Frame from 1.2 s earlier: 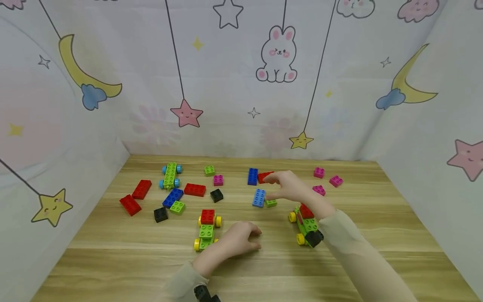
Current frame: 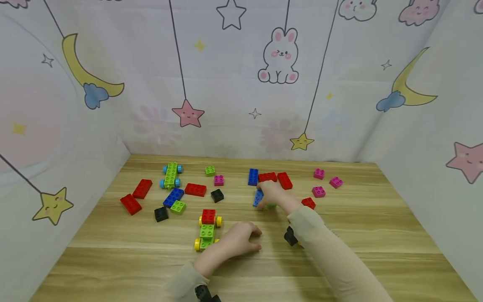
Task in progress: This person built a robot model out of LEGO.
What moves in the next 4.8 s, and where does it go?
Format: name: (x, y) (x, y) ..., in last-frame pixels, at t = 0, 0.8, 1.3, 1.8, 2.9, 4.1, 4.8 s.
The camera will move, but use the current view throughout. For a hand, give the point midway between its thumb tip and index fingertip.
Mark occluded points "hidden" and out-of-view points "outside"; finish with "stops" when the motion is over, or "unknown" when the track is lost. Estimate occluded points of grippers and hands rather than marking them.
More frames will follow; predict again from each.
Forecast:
light blue LEGO plate: (259, 198) (258, 198) (256, 196) (261, 206) (260, 224) (260, 250) (259, 261)
left hand: (258, 240) (258, 240) (258, 224) (256, 214) (258, 222) (255, 249) (249, 260)
right hand: (252, 196) (251, 197) (249, 194) (253, 205) (258, 224) (260, 250) (259, 262)

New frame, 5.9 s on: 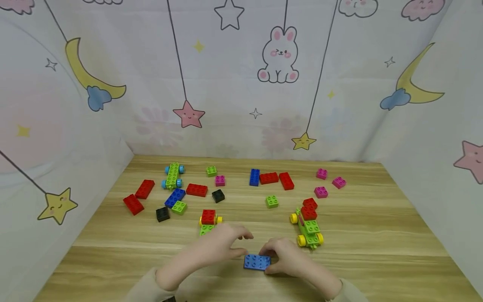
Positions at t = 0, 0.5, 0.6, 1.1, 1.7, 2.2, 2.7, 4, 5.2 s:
red rectangular LEGO brick: (197, 190) (197, 190) (197, 190) (197, 190) (197, 190) (199, 190) (200, 190) (235, 220) (246, 258)
left hand: (246, 243) (205, 192) (200, 189) (197, 184) (200, 186) (200, 189) (201, 188) (239, 220) (249, 260)

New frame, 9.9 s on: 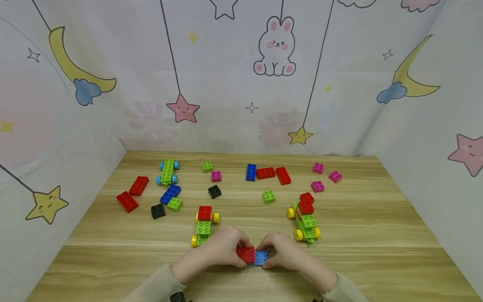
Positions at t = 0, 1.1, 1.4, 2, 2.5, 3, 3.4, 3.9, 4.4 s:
right hand: (254, 258) (254, 258) (254, 258) (254, 258) (254, 258) (255, 258) (260, 246) (285, 193) (288, 170)

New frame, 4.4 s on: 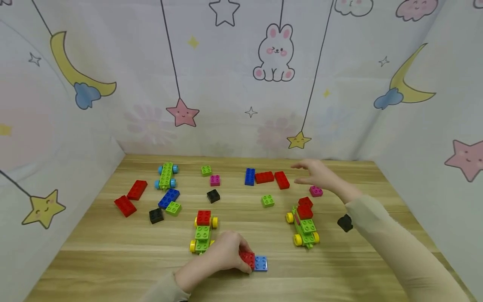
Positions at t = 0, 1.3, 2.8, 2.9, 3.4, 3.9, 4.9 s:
red rectangular LEGO brick: (281, 180) (281, 179) (280, 186) (278, 192) (264, 219) (262, 233) (264, 240)
left hand: (248, 262) (248, 263) (250, 259) (251, 256) (254, 227) (255, 234) (255, 241)
right hand: (287, 174) (279, 179) (276, 185) (274, 191) (262, 218) (257, 231) (256, 234)

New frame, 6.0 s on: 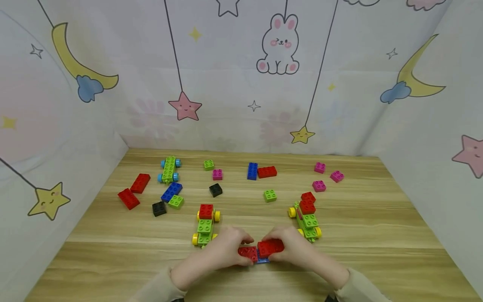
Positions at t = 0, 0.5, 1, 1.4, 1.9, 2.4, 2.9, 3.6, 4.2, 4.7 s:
red rectangular LEGO brick: (246, 253) (246, 253) (246, 252) (246, 252) (246, 252) (246, 252) (238, 255) (237, 252) (237, 235) (234, 219)
red rectangular LEGO brick: (271, 247) (270, 249) (270, 251) (269, 251) (268, 249) (268, 250) (260, 253) (256, 251) (256, 235) (255, 218)
left hand: (250, 251) (249, 255) (249, 255) (250, 255) (250, 254) (249, 254) (239, 258) (239, 255) (239, 237) (235, 218)
right hand: (260, 248) (259, 251) (257, 252) (254, 252) (254, 253) (255, 253) (249, 253) (243, 252) (240, 236) (237, 218)

